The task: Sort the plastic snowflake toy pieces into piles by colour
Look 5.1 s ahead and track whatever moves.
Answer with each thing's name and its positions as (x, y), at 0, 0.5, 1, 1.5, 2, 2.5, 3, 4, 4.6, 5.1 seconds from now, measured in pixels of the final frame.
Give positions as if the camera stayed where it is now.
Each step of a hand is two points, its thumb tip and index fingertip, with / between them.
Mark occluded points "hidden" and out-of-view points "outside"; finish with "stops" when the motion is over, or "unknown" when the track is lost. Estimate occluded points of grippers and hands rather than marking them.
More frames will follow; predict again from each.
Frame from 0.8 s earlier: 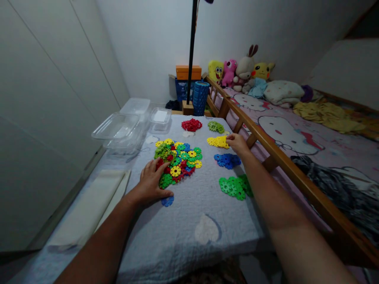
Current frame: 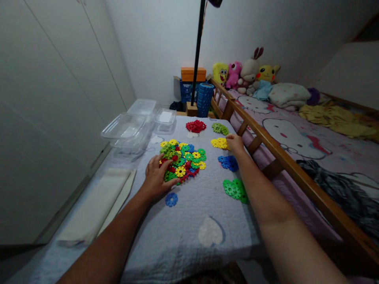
blue snowflake piece: (171, 200) (172, 198) (174, 185) (175, 178) (174, 181) stops
yellow snowflake piece: (196, 155) (196, 155) (196, 155) (201, 158) (231, 142) (229, 144) hidden hidden hidden hidden
green snowflake piece: hidden hidden hidden hidden (204, 158) (204, 158) (204, 158) (205, 158) (243, 184) hidden
left hand: (178, 179)/(174, 163) (173, 208)/(176, 169) (178, 190)/(177, 163) (181, 180)/(175, 159) (178, 175)/(174, 160) (178, 174)/(173, 159) (178, 173)/(173, 158) (175, 172)/(170, 158) stops
right hand: (228, 141)/(224, 139) (206, 162)/(202, 160) (199, 163)/(194, 155) (203, 159)/(199, 159) (233, 143)/(234, 140) (231, 142)/(229, 141) (207, 158)/(205, 158) (210, 158)/(207, 159) (244, 182)/(240, 183) (235, 174)/(230, 173)

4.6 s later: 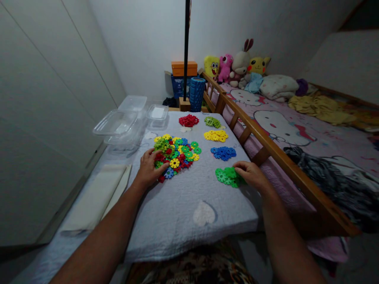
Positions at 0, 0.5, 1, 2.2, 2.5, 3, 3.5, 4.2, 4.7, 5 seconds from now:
green snowflake piece: (189, 155) (189, 155) (189, 155) (223, 165) (237, 170) (238, 170) (239, 171) (239, 171) hidden hidden
yellow snowflake piece: hidden hidden hidden (192, 158) (192, 158) (192, 158) (191, 158) (195, 158) (216, 135) hidden
right hand: (235, 169)/(231, 171) (226, 163)/(222, 162) (191, 162)/(187, 153) (225, 163)/(221, 164) (238, 174)/(236, 176) (226, 165)/(221, 164) (193, 167)/(189, 161) (199, 161)/(194, 161) (218, 137)/(217, 136) unknown

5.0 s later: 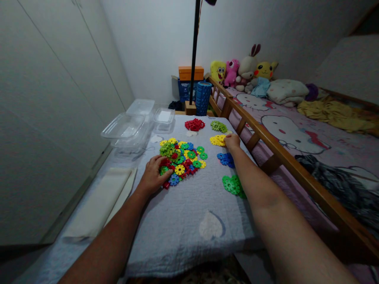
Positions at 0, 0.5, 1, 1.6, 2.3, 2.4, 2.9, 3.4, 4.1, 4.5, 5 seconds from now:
green snowflake piece: (203, 156) (203, 156) (204, 156) (218, 167) (230, 178) (230, 178) hidden hidden hidden hidden hidden
green snowflake piece: (197, 164) (197, 164) (197, 164) (197, 164) (197, 164) (197, 164) (197, 164) (197, 164) (214, 164) (233, 181) (232, 185)

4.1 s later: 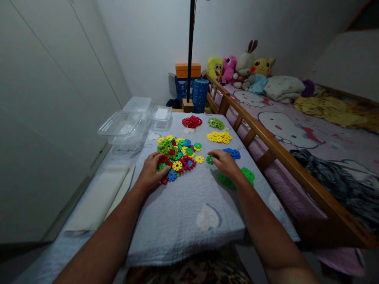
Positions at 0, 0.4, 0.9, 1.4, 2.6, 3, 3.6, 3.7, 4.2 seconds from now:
green snowflake piece: (210, 159) (229, 175) (228, 179) hidden hidden hidden hidden hidden hidden
yellow snowflake piece: (200, 159) (200, 159) (200, 159) (199, 159) (229, 136) (228, 138) hidden hidden hidden
left hand: (169, 166)/(166, 156) (169, 166)/(166, 156) (169, 166)/(166, 156) (170, 166)/(167, 156) (174, 174)/(169, 158) (174, 176)/(169, 157) (173, 183)/(170, 158) (174, 181)/(170, 157) (174, 176)/(170, 157)
right hand: (211, 159)/(206, 156) (231, 176)/(229, 176) (229, 178)/(226, 178) (200, 162)/(199, 157) (230, 136)/(230, 134) (229, 138)/(228, 136) (207, 143)/(204, 142) (203, 145)/(200, 141) (202, 148)/(201, 146)

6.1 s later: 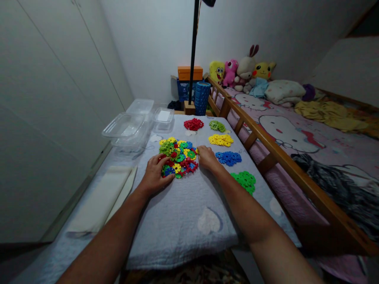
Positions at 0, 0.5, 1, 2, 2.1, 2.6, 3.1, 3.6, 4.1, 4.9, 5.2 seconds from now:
blue snowflake piece: (169, 170) (169, 171) (169, 171) (171, 172) (171, 174) (177, 174) (177, 178) stops
yellow snowflake piece: (198, 151) (211, 142) (224, 139) hidden hidden hidden hidden hidden hidden hidden hidden
red snowflake piece: hidden hidden hidden (189, 160) (190, 160) (194, 156) (197, 157) (196, 157) (199, 156) (200, 132) (198, 128)
left hand: (173, 174)/(171, 160) (174, 174)/(171, 159) (175, 177)/(170, 158) (171, 181)/(167, 158) (172, 181)/(168, 158) (177, 176)/(171, 156) (177, 174)/(171, 156) (170, 162)/(167, 155) (167, 147)/(163, 143) (166, 151)/(164, 148) (166, 150)/(164, 148)
right hand: (199, 155)/(196, 153) (213, 141)/(210, 143) (223, 138)/(222, 139) (189, 164)/(186, 161) (190, 164)/(188, 162) (195, 159)/(192, 155) (197, 160)/(195, 157) (197, 155)/(193, 156) (198, 159)/(197, 156) (199, 135)/(200, 132) (197, 133)/(196, 131)

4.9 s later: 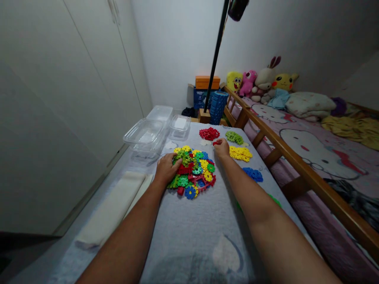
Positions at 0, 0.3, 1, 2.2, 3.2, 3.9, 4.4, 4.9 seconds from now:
small red plastic piece: hidden hidden hidden (213, 148) (210, 142) (210, 141) hidden hidden
right hand: (216, 146)/(216, 142) (213, 143)/(212, 141) (211, 147)/(208, 147) (215, 151)/(215, 152) (212, 148)/(209, 146) (212, 146)/(211, 142) (212, 183)/(212, 176) (211, 180)/(210, 171)

